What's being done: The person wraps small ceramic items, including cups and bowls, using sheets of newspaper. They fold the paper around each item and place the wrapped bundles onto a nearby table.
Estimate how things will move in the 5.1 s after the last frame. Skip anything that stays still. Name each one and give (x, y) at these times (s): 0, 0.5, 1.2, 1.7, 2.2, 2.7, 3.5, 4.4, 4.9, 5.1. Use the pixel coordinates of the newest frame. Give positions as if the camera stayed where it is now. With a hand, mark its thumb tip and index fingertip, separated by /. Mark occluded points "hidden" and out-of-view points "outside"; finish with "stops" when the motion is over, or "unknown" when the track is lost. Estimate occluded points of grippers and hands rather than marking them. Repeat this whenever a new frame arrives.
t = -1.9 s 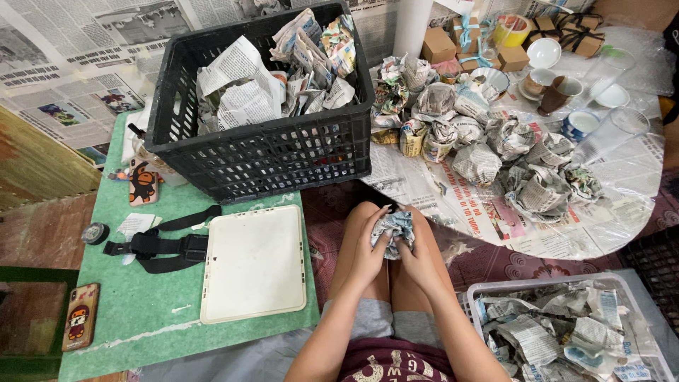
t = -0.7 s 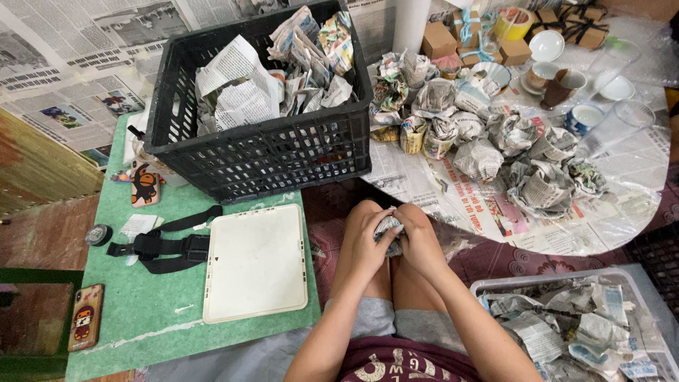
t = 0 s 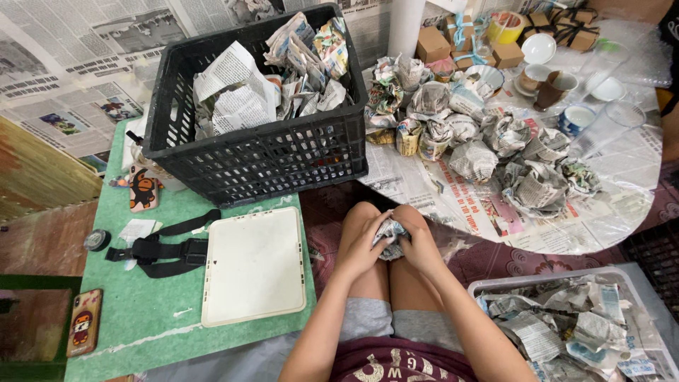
newspaper-wrapped bundle with blue print: (389, 238) (394, 220) (489, 138) (515, 92) (503, 111) (509, 108) (518, 102) stops
white scalloped bowl with blue rim: (486, 80) (486, 80) (486, 80) (486, 80) (486, 80) (487, 78) (468, 117) (443, 175) stops
left hand: (390, 237)/(389, 211) (391, 219)/(389, 201) (439, 153)/(440, 141) (450, 137)/(454, 123) (453, 130)/(457, 122) (454, 130)/(457, 123) (442, 132)/(436, 117) (429, 174)/(420, 164) (482, 227)/(477, 206) (508, 283)/(511, 273)
right hand: (402, 237)/(394, 215) (393, 250)/(406, 202) (472, 156)/(499, 116) (504, 106)/(528, 79) (496, 111)/(524, 95) (498, 90)/(496, 92) (494, 133)/(483, 120) (505, 287)/(521, 271) (545, 341)/(571, 345) (519, 327)/(539, 317)

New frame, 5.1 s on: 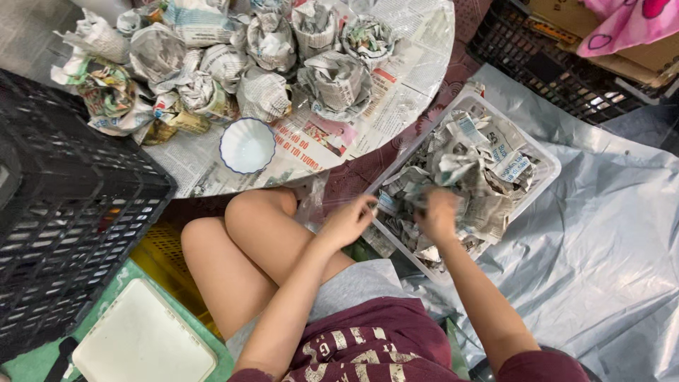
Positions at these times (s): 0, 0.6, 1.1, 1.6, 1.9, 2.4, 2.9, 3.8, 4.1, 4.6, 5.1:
newspaper sheet with blue print: hidden (438, 199) (419, 189) (372, 199) (293, 235) (188, 305) (171, 332) (179, 284) (191, 290) (210, 289) (218, 299)
left hand: (373, 212)/(372, 198) (374, 219)/(371, 209) (395, 197)/(388, 190) (350, 213)/(346, 188) (284, 254)/(261, 243) (163, 311)/(175, 307) (129, 351)/(141, 334) (152, 329)/(72, 347) (160, 327)/(142, 335) (141, 319)/(151, 312) (166, 334)/(143, 352)
right hand: (419, 214)/(429, 195) (423, 209)/(424, 203) (439, 195)/(434, 192) (403, 194)/(404, 190) (323, 219)/(337, 208) (197, 291)/(192, 278) (195, 315)/(194, 298) (258, 254)/(244, 237) (251, 259)/(240, 244) (257, 257)/(250, 251) (263, 251)/(265, 236)

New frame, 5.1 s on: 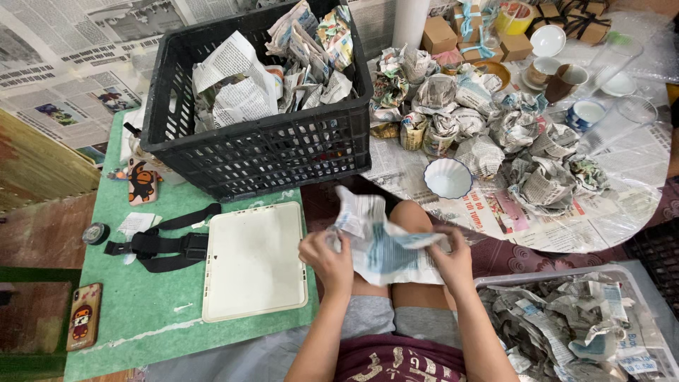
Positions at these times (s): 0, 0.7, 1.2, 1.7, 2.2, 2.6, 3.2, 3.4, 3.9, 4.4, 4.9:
white scalloped bowl with blue rim: (448, 178) (448, 178) (446, 180) (490, 188) (401, 217) (409, 225) (407, 231) (406, 238) hidden hidden hidden
newspaper sheet with blue print: (386, 244) (381, 239) (384, 237) (391, 232) (382, 238) (375, 241) (403, 244) (406, 240) (412, 240) (409, 236) (403, 234)
left hand: (346, 237)/(333, 235) (427, 251)/(411, 214) (429, 258)/(415, 218) (433, 254)/(420, 213) (404, 252)/(402, 237) (361, 237)/(321, 218) (377, 227)/(376, 221) (400, 249)/(398, 237) (399, 250)/(400, 239) (400, 244)/(403, 235) (399, 243)/(398, 230)
right hand: (432, 240)/(435, 233) (440, 223)/(451, 214) (442, 205)/(446, 198) (474, 226)/(480, 219) (414, 244)/(412, 237) (423, 256)/(420, 244) (420, 262)/(415, 250) (417, 262)/(416, 245) (441, 286)/(440, 267) (416, 292)/(421, 262) (413, 281)/(414, 274)

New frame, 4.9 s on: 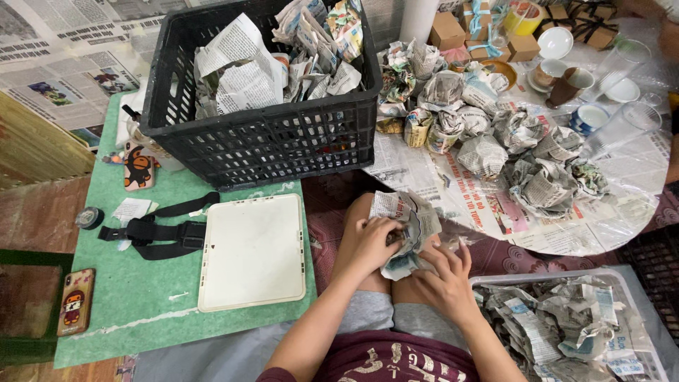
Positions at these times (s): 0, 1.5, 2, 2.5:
white scalloped bowl with blue rim: hidden (409, 224) (403, 220) (397, 216)
newspaper sheet with blue print: (407, 232) (411, 234) (423, 233) (430, 235)
left hand: (403, 241)/(402, 229) (387, 257)/(391, 241) (397, 254)/(396, 243) (402, 249)/(405, 234)
right hand: (416, 280)/(417, 273) (422, 261)/(419, 253) (432, 269)/(435, 263) (440, 267)/(443, 264)

